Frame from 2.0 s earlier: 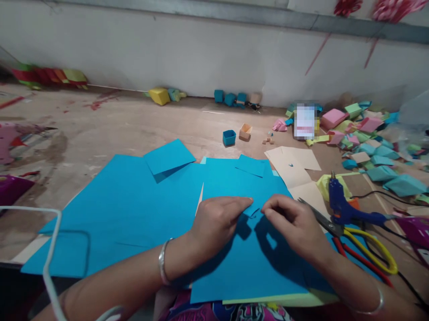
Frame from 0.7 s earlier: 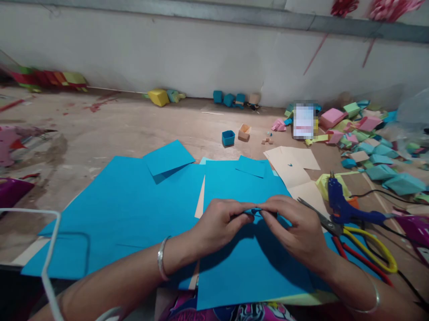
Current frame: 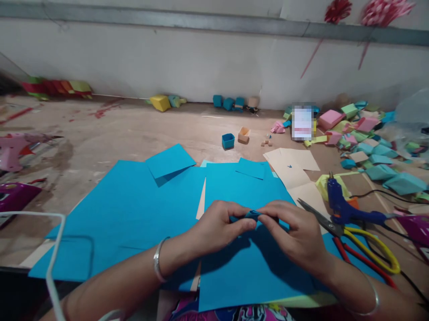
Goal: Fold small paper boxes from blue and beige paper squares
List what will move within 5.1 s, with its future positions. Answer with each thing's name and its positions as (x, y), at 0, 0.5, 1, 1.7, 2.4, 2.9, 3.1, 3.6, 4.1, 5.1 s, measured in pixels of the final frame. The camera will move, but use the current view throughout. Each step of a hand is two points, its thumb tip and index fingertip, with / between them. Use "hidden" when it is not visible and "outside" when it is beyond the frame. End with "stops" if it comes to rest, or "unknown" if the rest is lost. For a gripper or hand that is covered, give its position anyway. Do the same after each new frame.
folded blue paper square: (251, 216) (245, 230) (255, 206) (251, 211) (245, 211) (248, 210) (248, 210) (251, 211) (243, 214) (250, 211)
left hand: (257, 223)/(257, 228) (254, 217)/(250, 221) (255, 217)/(254, 224) (248, 216)/(247, 204) (238, 224)/(236, 226) (237, 224)/(237, 227) (235, 223)/(240, 219) (234, 232)/(242, 221) (234, 234)/(241, 219) (243, 227)/(241, 214)
right hand: (263, 216)/(256, 216) (260, 221)/(262, 230) (268, 202)/(269, 203) (265, 198)/(264, 205) (255, 205)/(252, 206) (257, 209)/(258, 210) (272, 202)/(273, 205) (272, 225)/(268, 228) (251, 222)/(239, 208) (273, 213)/(261, 199)

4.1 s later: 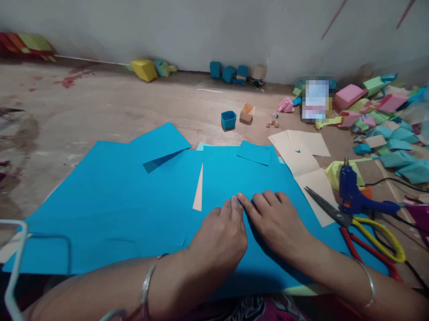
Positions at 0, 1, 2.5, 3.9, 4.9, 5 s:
folded blue paper square: (245, 203) (252, 200) (254, 196) (251, 190) stops
left hand: (235, 224)/(242, 208) (245, 216)/(243, 203) (249, 199)/(257, 187) (253, 195)/(235, 170) (229, 188)/(234, 191) (229, 189)/(233, 196)
right hand: (253, 212)/(240, 197) (278, 203)/(265, 188) (277, 192)/(267, 185) (270, 193)/(277, 187) (278, 185)/(274, 188) (279, 184)/(273, 188)

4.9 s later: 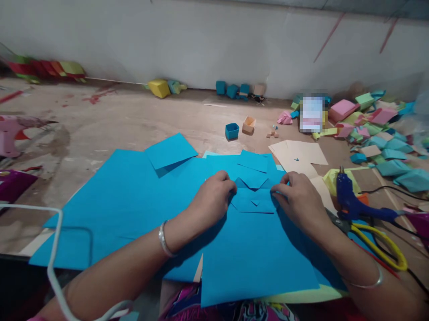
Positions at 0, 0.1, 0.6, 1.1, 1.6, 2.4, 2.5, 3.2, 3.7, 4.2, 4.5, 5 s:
folded blue paper square: (253, 193) (254, 194) (254, 194) (253, 206) (253, 209) (255, 216) (255, 216) (255, 217) (250, 214) (248, 215) (247, 215) (251, 207)
left hand: (232, 192)/(237, 195) (232, 193)/(236, 200) (235, 189)/(239, 172) (245, 199)/(240, 193) (243, 200)/(238, 203) (243, 207)/(241, 209) (245, 208)/(243, 208) (244, 212)/(244, 209) (240, 209)/(238, 209) (218, 205)/(215, 216) (220, 191)/(216, 200) (234, 199)/(235, 192)
right hand: (278, 191)/(275, 194) (279, 190)/(274, 194) (270, 194)/(267, 196) (267, 194)/(266, 195) (268, 197)/(266, 201) (271, 206)/(271, 212) (272, 207)/(269, 212) (293, 213)/(294, 225) (270, 214)/(265, 212) (272, 215)/(266, 214) (272, 215)/(264, 211) (267, 209)/(266, 206)

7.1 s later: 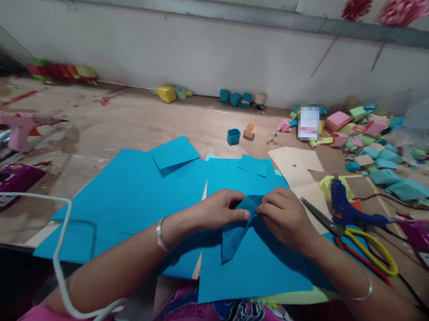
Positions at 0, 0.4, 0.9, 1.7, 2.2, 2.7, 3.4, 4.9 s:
folded blue paper square: (239, 226) (246, 206) (250, 201) (248, 202) (251, 203) (249, 204) (254, 205) (249, 212)
left hand: (254, 217)/(239, 216) (240, 203)/(245, 190) (242, 203)/(235, 204) (240, 207)/(233, 204) (241, 209)/(234, 201) (242, 210)/(235, 202) (263, 218)/(239, 200) (239, 203)/(244, 199)
right hand: (262, 209)/(258, 215) (257, 214)/(263, 220) (259, 209)/(266, 216) (253, 210)/(267, 206) (274, 215)/(280, 210) (252, 213)/(264, 213) (274, 215)/(282, 218) (267, 216)/(269, 225)

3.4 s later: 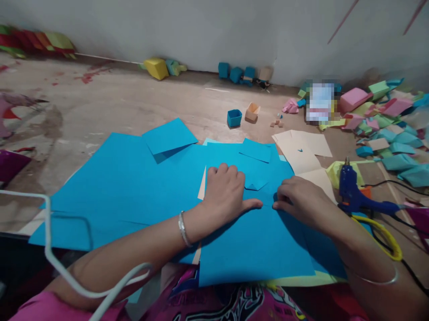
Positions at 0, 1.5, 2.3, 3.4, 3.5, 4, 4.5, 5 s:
folded blue paper square: (255, 193) (249, 199) (249, 208) (256, 212) (257, 209) (256, 214) (258, 215) (255, 214)
left hand: (264, 206)/(239, 187) (239, 191)/(245, 187) (244, 190)/(244, 189) (252, 225)/(242, 212) (249, 213)/(243, 210) (246, 209)/(252, 207) (247, 212)/(255, 208) (249, 211)/(248, 209)
right hand: (276, 203)/(284, 205) (269, 204)/(270, 213) (263, 219)/(260, 219) (273, 202)/(263, 205) (276, 198)/(265, 201) (269, 208)/(265, 207) (288, 209)/(279, 208) (271, 213)/(263, 209)

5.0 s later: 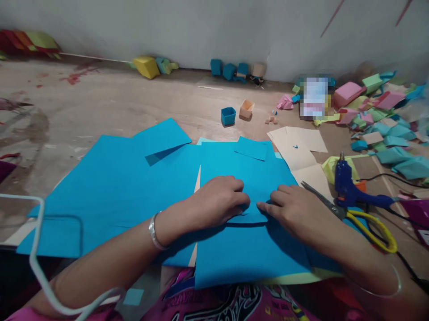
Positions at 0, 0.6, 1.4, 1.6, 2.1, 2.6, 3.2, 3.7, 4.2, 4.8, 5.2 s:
folded blue paper square: (251, 213) (244, 212) (239, 211) (239, 212) (239, 212) (246, 214) (245, 214) (242, 222) (245, 220) (242, 207) (236, 199)
left hand: (245, 211)/(245, 208) (232, 203)/(222, 210) (205, 194)/(199, 206) (202, 189)/(194, 199) (216, 202)/(208, 192) (242, 218)/(238, 202) (241, 215)/(241, 204) (234, 233)/(246, 214) (241, 229)/(241, 222) (244, 221)/(253, 185) (236, 187)/(239, 186)
right hand: (268, 212)/(260, 208) (267, 211)/(254, 205) (271, 212)/(252, 204) (271, 212)/(252, 203) (272, 211)/(253, 204) (267, 205)/(256, 200) (257, 217)/(259, 221) (256, 222)/(253, 221) (257, 217)/(261, 225) (261, 209)/(254, 209) (246, 213)/(240, 202)

